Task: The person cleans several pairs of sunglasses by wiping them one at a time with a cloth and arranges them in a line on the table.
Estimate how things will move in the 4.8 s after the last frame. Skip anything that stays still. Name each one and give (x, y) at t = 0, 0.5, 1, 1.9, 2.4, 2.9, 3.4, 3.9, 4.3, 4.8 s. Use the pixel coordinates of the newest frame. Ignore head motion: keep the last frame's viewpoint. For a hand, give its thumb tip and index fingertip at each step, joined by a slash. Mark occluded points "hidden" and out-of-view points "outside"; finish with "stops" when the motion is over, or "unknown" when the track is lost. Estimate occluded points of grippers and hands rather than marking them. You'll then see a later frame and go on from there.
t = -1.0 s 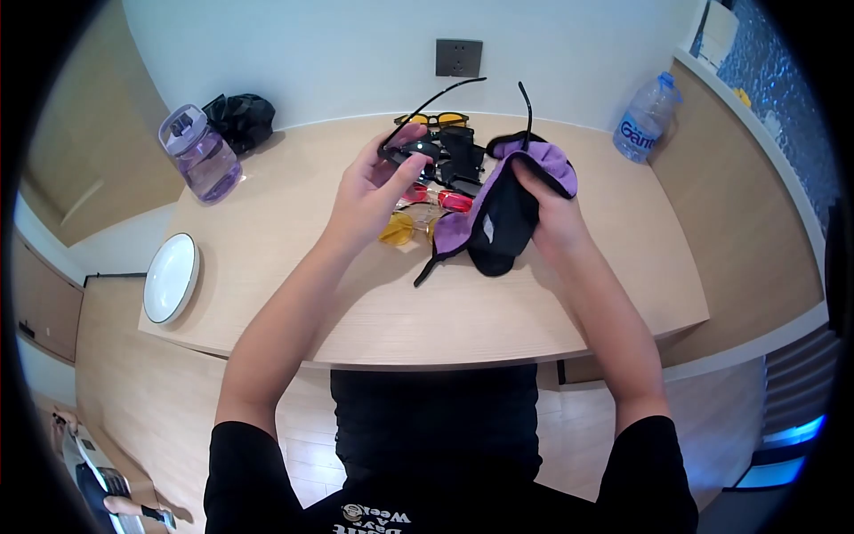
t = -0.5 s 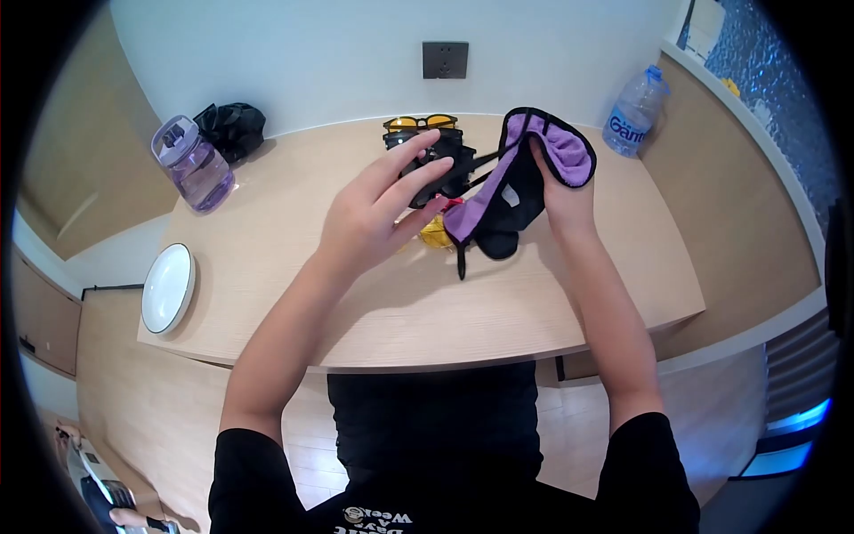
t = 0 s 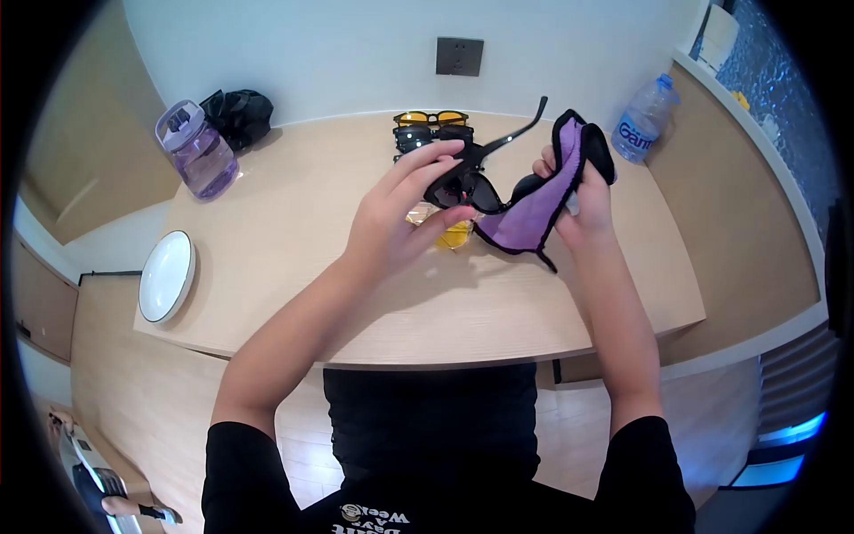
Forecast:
large black sunglasses: (491, 195) (499, 198) (494, 197) (466, 240) (491, 205) (465, 213) (463, 217) (445, 213) (456, 198) (441, 170)
purple and black cloth: (550, 191) (553, 194) (549, 194) (527, 189) (544, 190) (555, 207) (540, 194) (532, 204) stops
left hand: (473, 212)/(460, 164) (473, 224)/(469, 181) (466, 218)/(463, 174) (464, 179)/(498, 209) (436, 165)/(462, 174) (420, 158)/(443, 171) (421, 157)/(439, 171) (406, 157)/(428, 167) (443, 195)/(450, 174) (363, 136)/(399, 131)
right hand: (572, 141)/(558, 144) (579, 144)/(561, 122) (579, 138)/(553, 124) (513, 173)/(508, 166) (546, 148)/(531, 144) (569, 151)/(544, 134) (563, 134)/(545, 134) (542, 140)/(528, 142) (527, 159)/(527, 142) (526, 153)/(515, 141)

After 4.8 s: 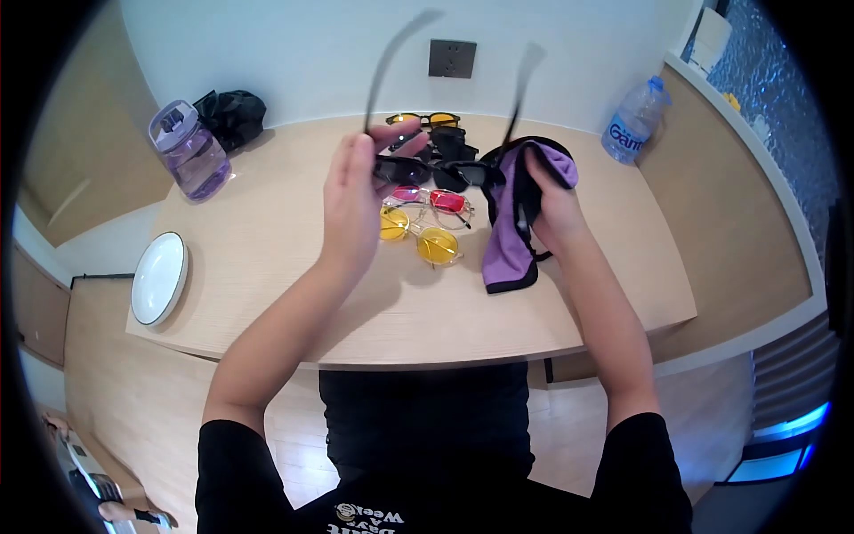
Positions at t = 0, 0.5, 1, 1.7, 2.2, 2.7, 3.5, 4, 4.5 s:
large black sunglasses: (435, 171) (436, 179) (446, 197) (425, 274) (427, 271) (450, 253) (425, 236) (355, 215) (323, 212)
purple and black cloth: (519, 207) (511, 223) (507, 239) (527, 227) (520, 234) (528, 224) (470, 169) (437, 167) (418, 167)
black-framed sunglasses with amber lenses: (424, 120) (424, 120) (424, 120) (424, 120) (424, 120) (424, 120) (418, 116) (405, 113) (366, 111)
left hand: (358, 136)/(393, 132) (377, 140)/(402, 144) (437, 209)/(415, 113) (421, 286)/(455, 275) (414, 283)/(462, 227) (450, 287)/(454, 223) (424, 254)/(419, 208) (356, 233)/(349, 195) (322, 231)/(317, 196)
right hand: (519, 155)/(508, 142) (498, 192)/(492, 144) (486, 226)/(471, 182) (519, 189)/(511, 159) (525, 194)/(514, 167) (539, 186)/(535, 161) (468, 111)/(463, 101) (451, 99)/(456, 100) (395, 100)/(390, 101)

